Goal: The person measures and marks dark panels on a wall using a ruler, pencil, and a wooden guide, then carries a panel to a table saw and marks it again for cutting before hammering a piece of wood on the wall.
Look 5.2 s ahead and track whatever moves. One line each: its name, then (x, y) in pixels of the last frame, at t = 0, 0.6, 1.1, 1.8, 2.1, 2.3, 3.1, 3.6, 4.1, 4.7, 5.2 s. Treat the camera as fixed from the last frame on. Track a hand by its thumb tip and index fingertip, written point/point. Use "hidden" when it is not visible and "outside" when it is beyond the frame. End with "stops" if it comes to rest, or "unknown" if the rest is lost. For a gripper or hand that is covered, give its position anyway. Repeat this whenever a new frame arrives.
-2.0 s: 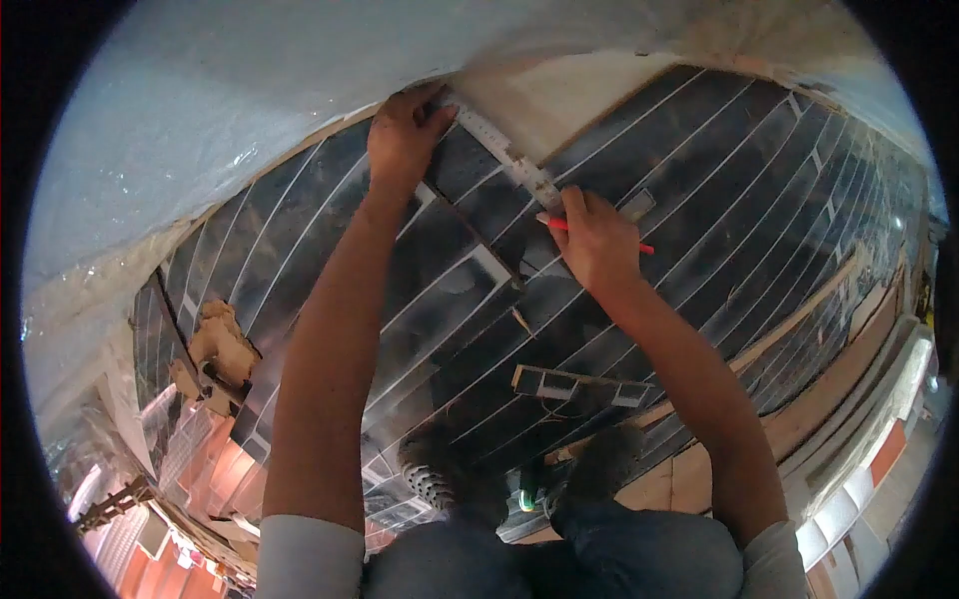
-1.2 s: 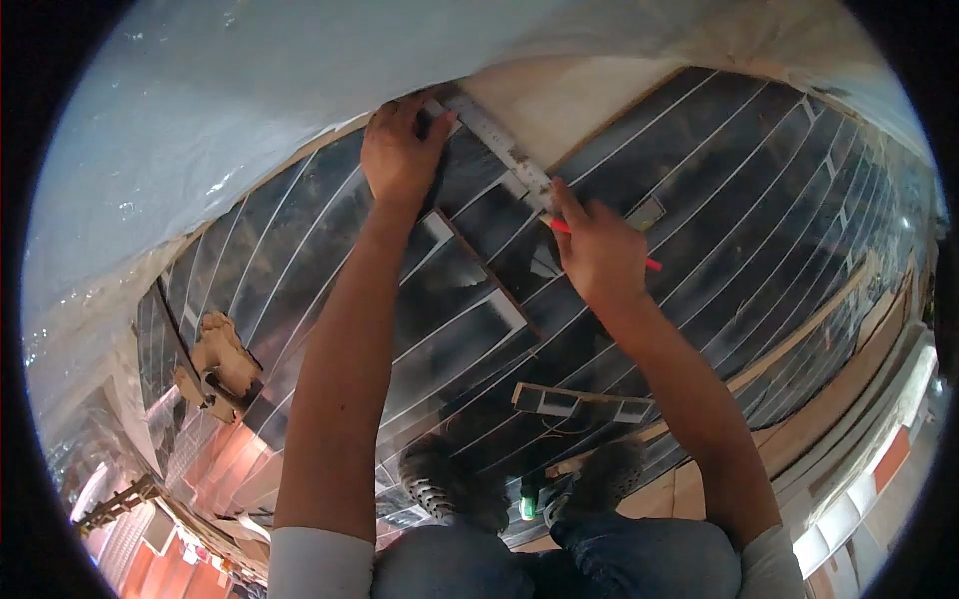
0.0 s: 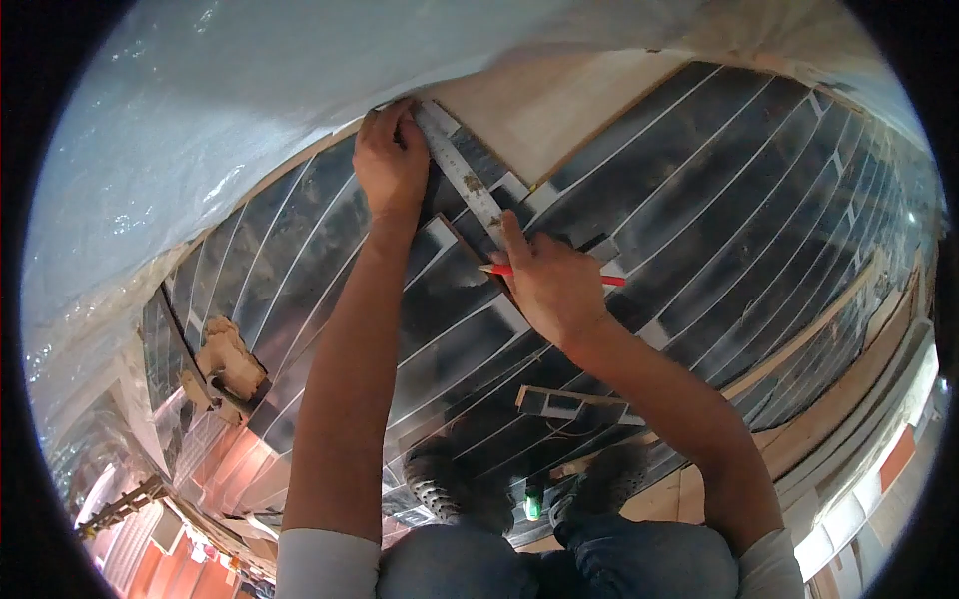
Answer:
metal try square ruler: (470, 186) (464, 182) (451, 202) (457, 201) (454, 201) (450, 201) (496, 175) stops
red pencil: (509, 271) (498, 229) (480, 233) (487, 231) (483, 226) (474, 224) (555, 240) (548, 250) (540, 258) (541, 254) (545, 247)
left hand: (405, 117)/(408, 102) (415, 139)/(407, 117) (463, 251)/(446, 197) (457, 246)/(450, 197) (445, 229)/(436, 187) (422, 137)/(412, 109) (442, 135)/(416, 101) (436, 133)/(417, 95) (437, 134)/(419, 98) (437, 132)/(421, 92) (436, 126)/(419, 93)
right hand: (502, 260)/(510, 219) (503, 246)/(502, 188) (474, 246)/(492, 227) (464, 243)/(495, 235) (466, 241)/(495, 235) (459, 238)/(488, 232) (549, 247)/(556, 217) (554, 253)/(552, 211) (554, 256)/(552, 213) (553, 251)/(549, 211) (559, 250)/(553, 210)

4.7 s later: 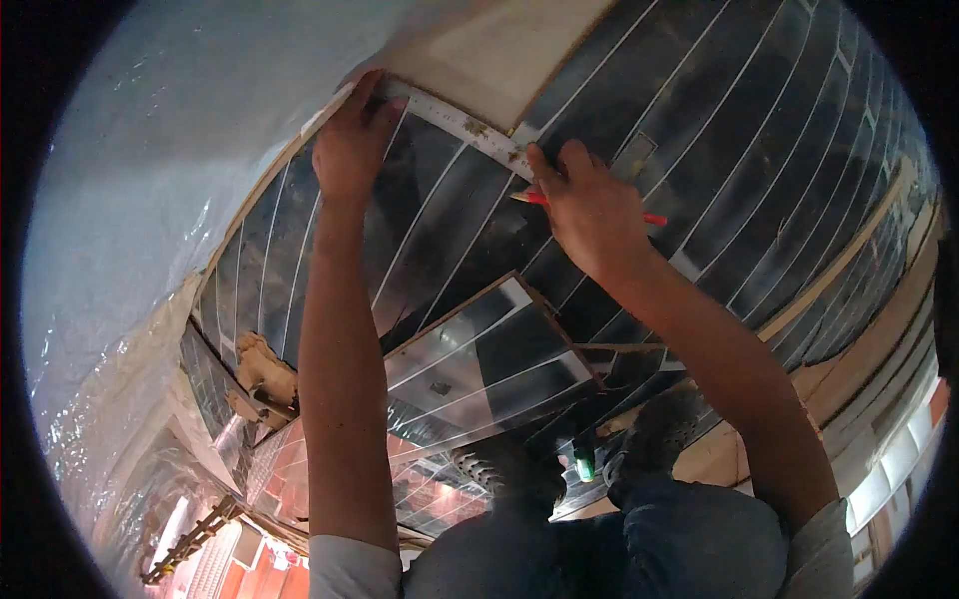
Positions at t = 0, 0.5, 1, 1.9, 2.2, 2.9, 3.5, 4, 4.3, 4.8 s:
metal try square ruler: (474, 132) (477, 125) (477, 121) (540, 276) (537, 284) (541, 287) (539, 293) (539, 276) stops
red pencil: (539, 199) (543, 191) (544, 179) (604, 362) (593, 362) (585, 356) (611, 363) (627, 357) (617, 350) (639, 320)
dark striped panel: (408, 398) (408, 398) (408, 398) (351, 416) (349, 422) (448, 390) stops
left hand: (403, 102)/(376, 69) (402, 97)/(377, 71) (394, 138)/(386, 117) (423, 285)/(408, 262) (477, 224)/(451, 202) stops
right hand: (552, 194)/(538, 152) (559, 191)/(542, 150) (553, 180)/(541, 144) (599, 355)/(610, 328) (583, 355)/(595, 325) (579, 352)/(592, 326) (614, 337)/(598, 304) (586, 323)/(587, 312) (579, 318)/(587, 309) (592, 299)/(591, 298)

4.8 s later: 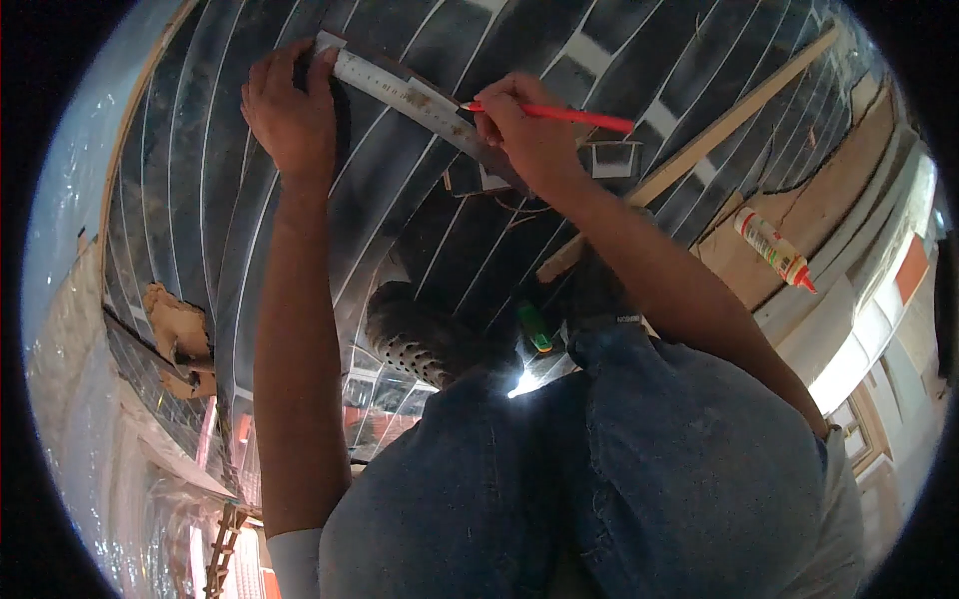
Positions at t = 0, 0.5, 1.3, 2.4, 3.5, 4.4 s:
metal try square ruler: (417, 100) (417, 101) (408, 106) outside outside (788, 122)
red pencil: (551, 114) (550, 119) (500, 185) outside (596, 34) (707, 97)
dark striped panel: (342, 255) (342, 255) (342, 255) (342, 255) (342, 255) (285, 273)
left hand: (332, 52)/(313, 42) (331, 50)/(310, 44) (330, 69)/(313, 56) (443, 13)/outside (413, 23)/outside (516, 188)/(532, 147)
right hand: (486, 98)/(486, 103) (486, 99)/(485, 106) (474, 169)/(483, 137) outside (603, 15)/outside (713, 93)/(729, 108)

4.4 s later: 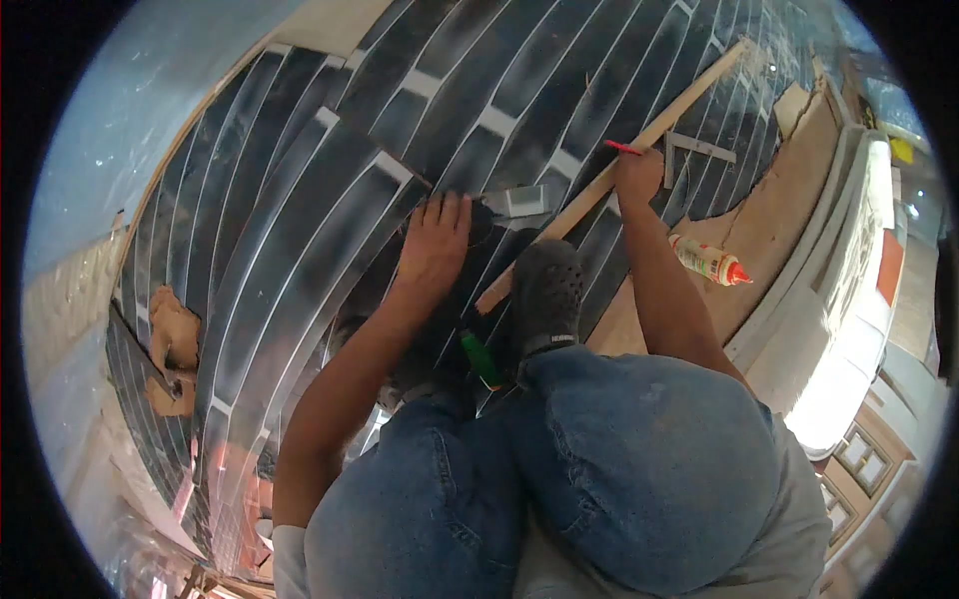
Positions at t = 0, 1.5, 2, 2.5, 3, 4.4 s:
red pencil: (625, 148) (387, 85) (321, 181) (388, 200) (413, 93) (374, 118)
dark striped panel: (277, 292) (350, 350) (304, 375) (328, 372) stops
long wooden strip: (614, 172) (306, 125) (316, 176) (314, 198) (355, 160) (398, 160)
claw hammer: (177, 373) (177, 373) (177, 373) (177, 373) (177, 373) (191, 408)
left hand: (458, 230)/(468, 195) (310, 268)/(308, 278) (359, 286)/(354, 281) (287, 213)/(265, 191) (322, 185)/(304, 166) (169, 422)/(163, 422)
right hand: (628, 143)/(647, 154) (309, 84)/(304, 85) (274, 190)/(276, 185) (346, 192)/(344, 193) (389, 91)/(374, 73) (364, 112)/(335, 110)

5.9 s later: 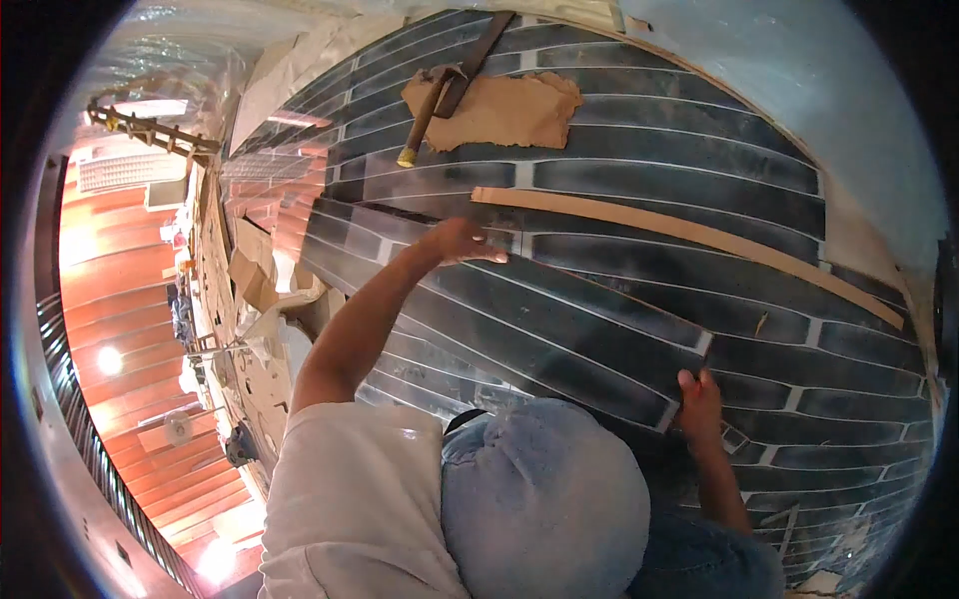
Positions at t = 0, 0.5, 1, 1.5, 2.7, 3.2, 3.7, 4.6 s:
red pencil: hidden (621, 368) (823, 359) (847, 321) stops
dark striped panel: (487, 314) (461, 295) (490, 277) stops
long wooden strip: (697, 234) (697, 234) (697, 237) (718, 260) (705, 294) (698, 299) (703, 289) (711, 277)
left hand: (503, 263)/(474, 254) (447, 255)/(437, 254) (620, 222)/(623, 204) (669, 256)/(686, 235) (728, 264)/(745, 252) (732, 267)/(752, 253) stops
right hand: (686, 373)/(689, 375) (623, 355)/(630, 362) (829, 348)/(840, 344) (849, 303)/(864, 298) (846, 311)/(858, 306) stops

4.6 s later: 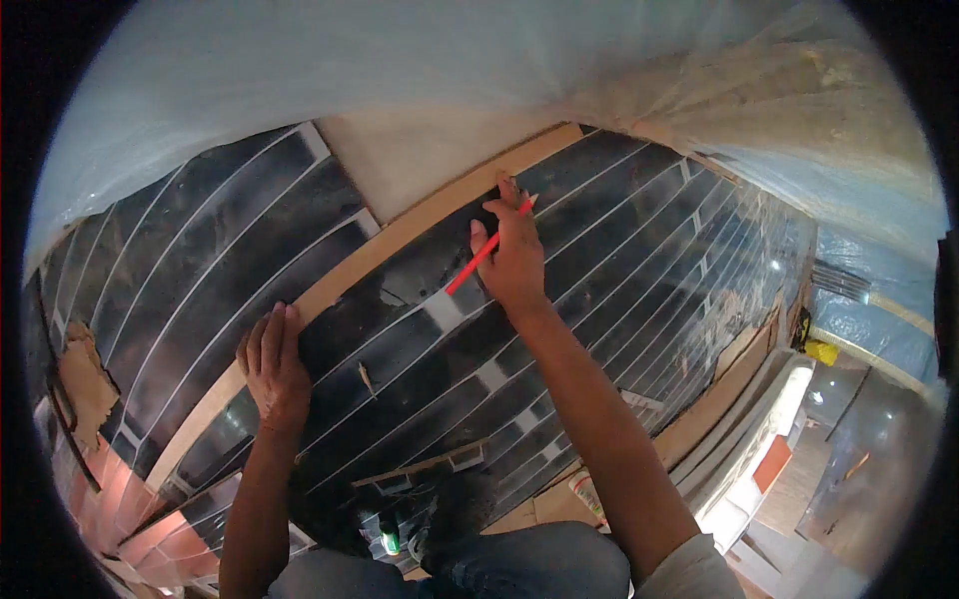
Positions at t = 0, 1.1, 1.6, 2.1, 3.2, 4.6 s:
red pencil: (489, 247) (460, 240) (464, 242) (462, 222) (283, 492) outside
long wooden strip: (360, 262) (333, 285) (332, 283) (327, 285) (178, 506) hidden
left hand: (286, 338)/(286, 309) (288, 340)/(292, 307) (286, 339)/(289, 306) (289, 336)/(291, 303) (190, 517)/(176, 489) unknown
right hand: (476, 226)/(492, 208) (403, 238)/(405, 224) (409, 234)/(406, 229) (405, 225)/(410, 223) (291, 507)/(305, 491) outside

